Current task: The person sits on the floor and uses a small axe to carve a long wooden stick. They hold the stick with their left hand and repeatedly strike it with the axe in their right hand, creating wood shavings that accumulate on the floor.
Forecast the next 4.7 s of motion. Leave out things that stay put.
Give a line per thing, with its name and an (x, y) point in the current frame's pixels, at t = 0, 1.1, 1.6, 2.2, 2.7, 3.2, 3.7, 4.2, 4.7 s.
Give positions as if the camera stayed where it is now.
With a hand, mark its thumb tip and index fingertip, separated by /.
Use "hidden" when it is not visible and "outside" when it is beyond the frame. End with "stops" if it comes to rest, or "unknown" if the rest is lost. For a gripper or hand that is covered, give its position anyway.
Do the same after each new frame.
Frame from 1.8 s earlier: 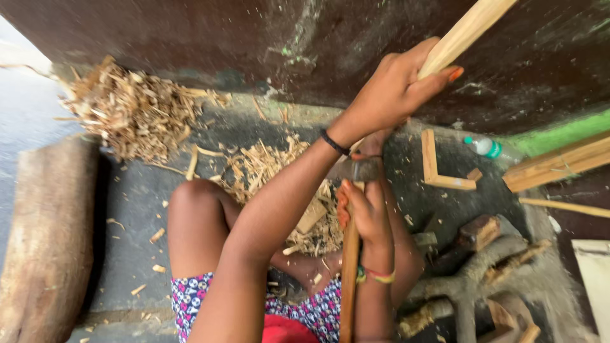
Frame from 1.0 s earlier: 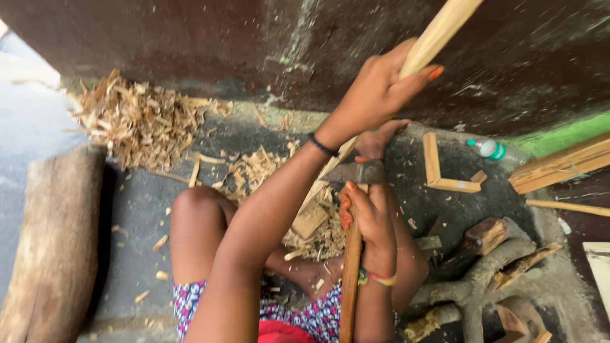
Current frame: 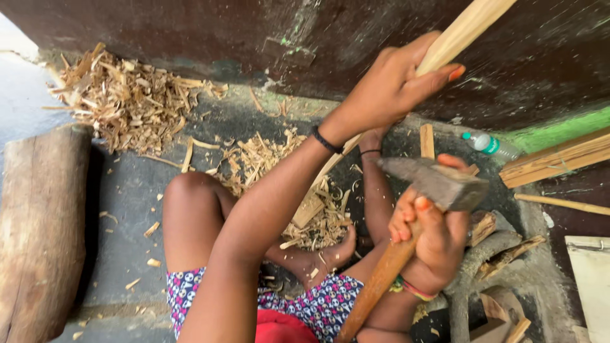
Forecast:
long pale wooden stick: (431, 65) (418, 62) (413, 52) (436, 39) (414, 54) (404, 44) (421, 49) (409, 51) (434, 62)
small axe with wooden handle: (400, 250) (351, 239) (341, 234) (346, 228) (407, 254) (381, 238) (348, 226) (367, 245) (399, 250)
left hand: (452, 75)/(455, 51) (442, 71)/(447, 43) (441, 52)/(442, 31) (457, 50)/(454, 30) (437, 60)/(441, 25) (427, 46)/(431, 11) (444, 59)/(444, 36) (435, 56)/(435, 32) (458, 69)/(456, 49)
right hand: (418, 197)/(437, 164) (345, 190)/(356, 166) (335, 182)/(342, 160) (338, 176)/(337, 176) (423, 211)/(436, 172) (389, 184)/(392, 177) (341, 178)/(346, 156) (362, 189)/(365, 179) (417, 201)/(437, 163)

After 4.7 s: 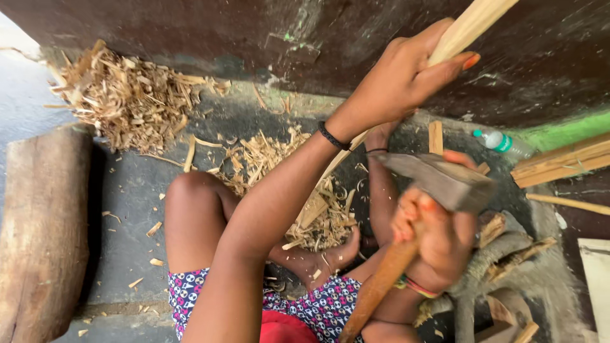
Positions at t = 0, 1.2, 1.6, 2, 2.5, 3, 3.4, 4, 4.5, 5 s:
long pale wooden stick: (440, 57) (419, 51) (448, 57) (422, 70) (361, 104) (377, 119) (362, 125) (367, 129) (342, 107) (359, 118)
small axe with wooden handle: (402, 250) (354, 240) (353, 240) (355, 240) (341, 243) (331, 246) (336, 249) (337, 238) (332, 243) (327, 244)
left hand: (465, 64)/(464, 43) (445, 59)/(446, 34) (474, 64)/(475, 34) (448, 81)/(453, 53) (400, 54)/(390, 57) (423, 71)/(403, 71) (430, 45)/(404, 51) (425, 61)/(426, 46) (362, 34)/(354, 42) (398, 78)/(387, 78)
right hand: (422, 200)/(443, 161) (347, 188)/(357, 166) (344, 178)/(350, 174) (355, 193)/(359, 171) (328, 190)/(330, 190) (321, 188)/(330, 175) (322, 192)/(327, 182) (324, 223)/(322, 210) (320, 225)/(318, 211) (315, 225)/(312, 215)

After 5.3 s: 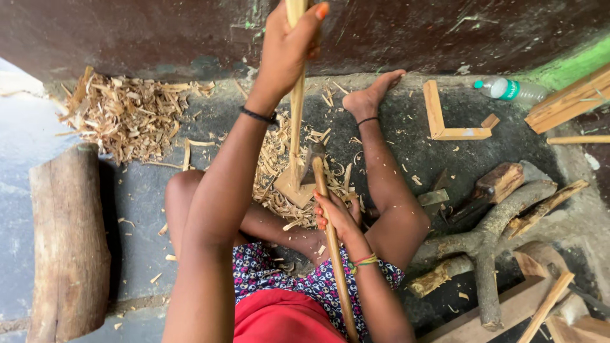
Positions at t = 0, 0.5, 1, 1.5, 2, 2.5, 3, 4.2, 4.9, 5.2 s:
long pale wooden stick: (297, 95) (299, 109) (294, 113) (312, 87) (298, 104) (319, 49) (328, 54) (312, 46) (325, 52) (325, 56)
small axe with wooden handle: (329, 224) (351, 220) (348, 230) (345, 227) (383, 192) (338, 204) (355, 199) (386, 184) (387, 192) (328, 215)
left hand: (323, 10)/(317, 22) (338, 29)/(320, 7) (341, 34)/(330, 30) (315, 38)/(335, 50) (314, 49)/(320, 44) (334, 52)/(341, 29) (341, 51)/(346, 38) (326, 46)/(330, 39) (336, 58)/(344, 50) (333, 53)/(340, 38)
right hand: (315, 192)/(310, 191) (330, 200)/(325, 196) (333, 182)/(332, 188) (330, 189)/(332, 191) (372, 192)/(370, 175) (328, 202)/(325, 192) (341, 201)/(338, 190) (371, 200)/(368, 185) (374, 202)/(373, 188) (320, 210)/(320, 207)

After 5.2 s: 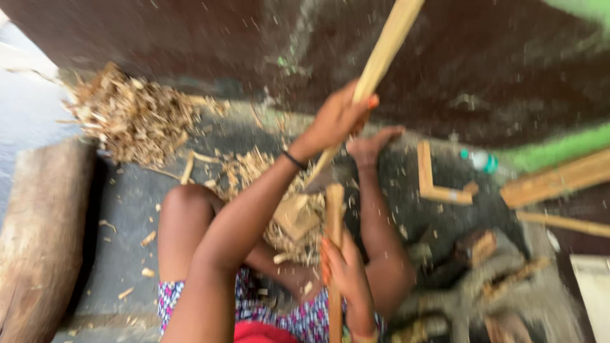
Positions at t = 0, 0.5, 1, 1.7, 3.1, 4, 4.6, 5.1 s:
long pale wooden stick: (362, 93) (356, 79) (338, 81) (347, 81) (355, 90) (349, 86) (350, 95) (339, 89)
small axe with wooden handle: (334, 240) (356, 223) (406, 227) (414, 225) (413, 224) (339, 221) (340, 223) (395, 227)
left hand: (373, 93)/(379, 80) (367, 84)/(368, 87) (347, 84)/(351, 89) (364, 84)/(352, 99) (366, 100)/(363, 105) (360, 100)/(364, 102) (358, 106)/(354, 105) (352, 98)/(347, 101)
right hand: (326, 234)/(326, 231) (346, 224)/(345, 216) (387, 234)/(386, 217) (394, 235)/(392, 218) (395, 237)/(396, 221) (330, 224)/(331, 213) (328, 224)/(329, 219) (382, 236)/(382, 220)

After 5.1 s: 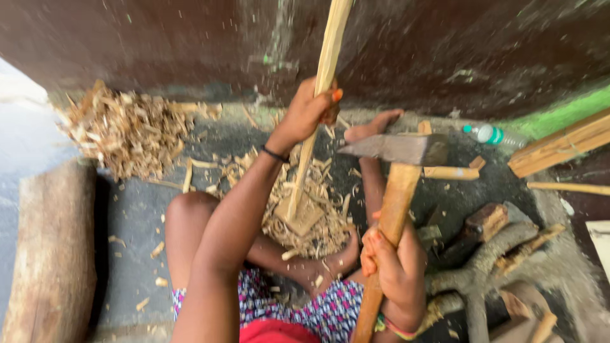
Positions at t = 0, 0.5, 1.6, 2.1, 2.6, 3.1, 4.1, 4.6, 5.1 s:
long pale wooden stick: (322, 90) (316, 82) (328, 74) (323, 79) (315, 79) (316, 82) (298, 82) (319, 102) (324, 106)
small axe with wooden handle: (391, 221) (346, 220) (329, 227) (365, 216) (377, 204) (332, 227) (335, 236) (329, 243) (326, 243)
left hand: (335, 97)/(332, 100) (331, 88)/(327, 95) (344, 85)/(345, 89) (336, 82)/(333, 87) (331, 81)/(326, 86) (327, 83)/(327, 85) (312, 79)/(311, 80) (332, 109)/(331, 104) (341, 74)/(344, 68)
right hand: (378, 232)/(378, 215) (336, 231)/(334, 221) (319, 223)/(321, 222) (352, 222)/(350, 207) (364, 216)/(364, 200) (321, 224)/(321, 218) (326, 224)/(326, 223) (313, 225)/(318, 222) (311, 228)/(315, 223)

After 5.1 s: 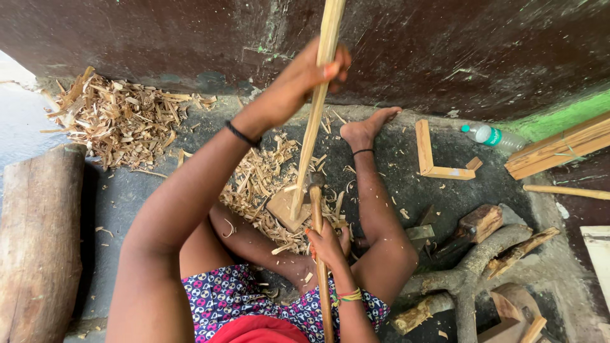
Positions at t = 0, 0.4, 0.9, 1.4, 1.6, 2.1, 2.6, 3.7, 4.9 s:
long pale wooden stick: (317, 103) (303, 105) (312, 108) (304, 105) (310, 109) (322, 121) (323, 116) (306, 118) (306, 108)
small axe with wooden handle: (319, 243) (320, 245) (319, 244) (354, 225) (408, 227) (360, 233) (332, 236) (433, 230) (353, 227)
left hand: (334, 70)/(340, 64) (320, 16)/(323, 26) (360, 27)/(351, 39) (353, 17)/(350, 20) (361, 28)/(354, 21) (385, 49)/(383, 3) (383, 37)/(384, 1) (350, 38)/(345, 12) (348, 24)/(344, 3)
right hand: (304, 226)/(309, 222) (305, 225)/(309, 221) (308, 228)/(309, 221) (342, 221)/(340, 212) (394, 240)/(390, 219) (350, 242)/(350, 224) (321, 237)/(319, 227) (420, 250)/(412, 223) (345, 235)/(342, 223)

